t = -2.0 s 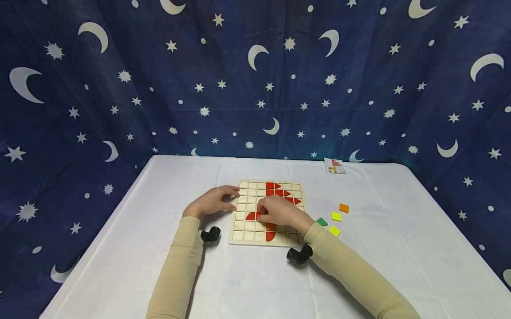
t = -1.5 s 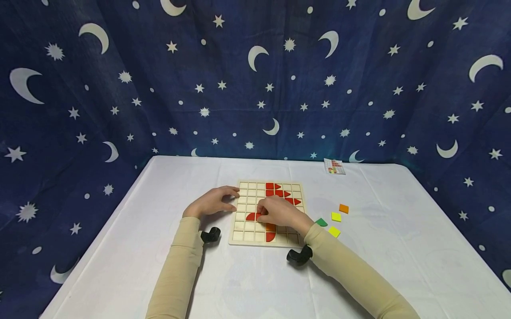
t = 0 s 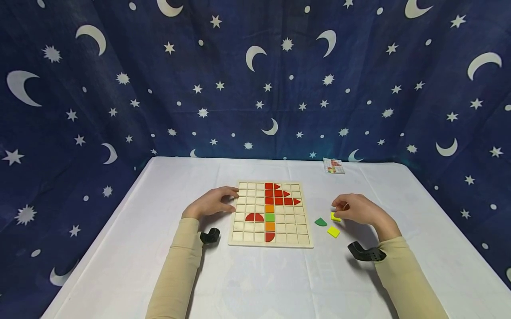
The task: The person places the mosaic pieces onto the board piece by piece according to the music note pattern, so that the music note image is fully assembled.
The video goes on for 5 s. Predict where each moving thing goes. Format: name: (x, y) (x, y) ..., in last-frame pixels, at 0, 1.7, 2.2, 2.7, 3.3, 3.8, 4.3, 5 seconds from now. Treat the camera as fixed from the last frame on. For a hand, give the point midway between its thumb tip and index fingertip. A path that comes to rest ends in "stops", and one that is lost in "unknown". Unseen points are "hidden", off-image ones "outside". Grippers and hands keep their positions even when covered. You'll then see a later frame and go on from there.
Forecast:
orange square tile: hidden (343, 208) (343, 208) (317, 203) (266, 218) (252, 225) stops
right hand: (336, 214) (346, 211) (345, 211) (318, 206) (268, 221) (252, 227) stops

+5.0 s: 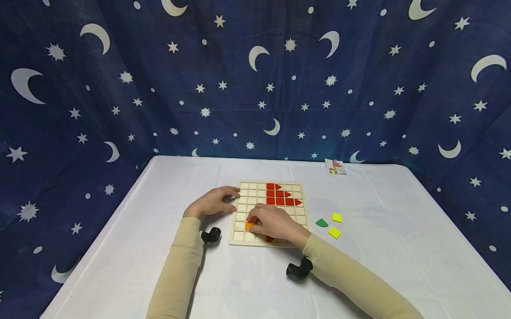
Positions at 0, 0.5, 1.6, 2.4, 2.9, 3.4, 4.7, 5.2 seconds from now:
yellow square tile: (337, 217) (337, 217) (337, 217) (337, 217) (337, 217) (336, 217) (304, 201) (273, 212)
right hand: (251, 228) (276, 217) (335, 219) (342, 220) (340, 221) (339, 221) (306, 203) (275, 215)

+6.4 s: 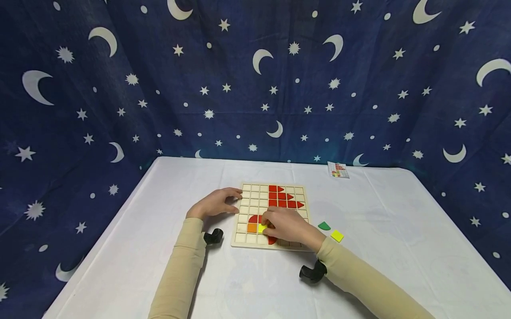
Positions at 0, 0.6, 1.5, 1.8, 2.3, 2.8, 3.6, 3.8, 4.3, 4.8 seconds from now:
green quarter-circle tile: (324, 226) (324, 226) (324, 226) (324, 226) (324, 226) (324, 227) (318, 224) (305, 222) (261, 236) (254, 237)
right hand: (265, 231) (265, 230) (319, 218) (327, 221) (326, 229) (327, 229) (320, 228) (308, 226) (265, 240) (257, 240)

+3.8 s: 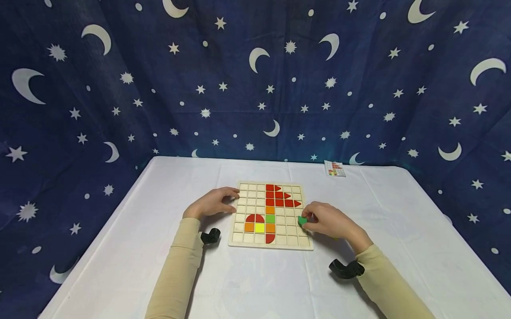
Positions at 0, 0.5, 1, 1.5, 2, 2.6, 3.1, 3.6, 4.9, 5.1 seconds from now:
green quarter-circle tile: (303, 221) (259, 236) (251, 236) stops
right hand: (305, 225) (263, 239) (254, 240) (251, 240) (250, 241) (251, 240) (251, 239) (254, 236) (344, 227) (344, 235)

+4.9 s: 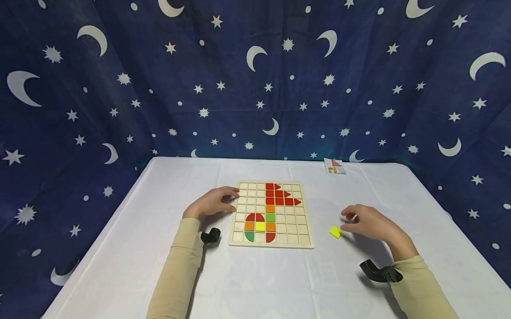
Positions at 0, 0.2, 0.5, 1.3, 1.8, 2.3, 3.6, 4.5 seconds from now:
yellow square tile: (335, 232) (335, 232) (336, 233) (335, 232) (335, 229) (335, 229) (316, 223) (260, 235)
right hand: (344, 224) (344, 233) (346, 238) (338, 237) (336, 234) (337, 233) (320, 227) (264, 238)

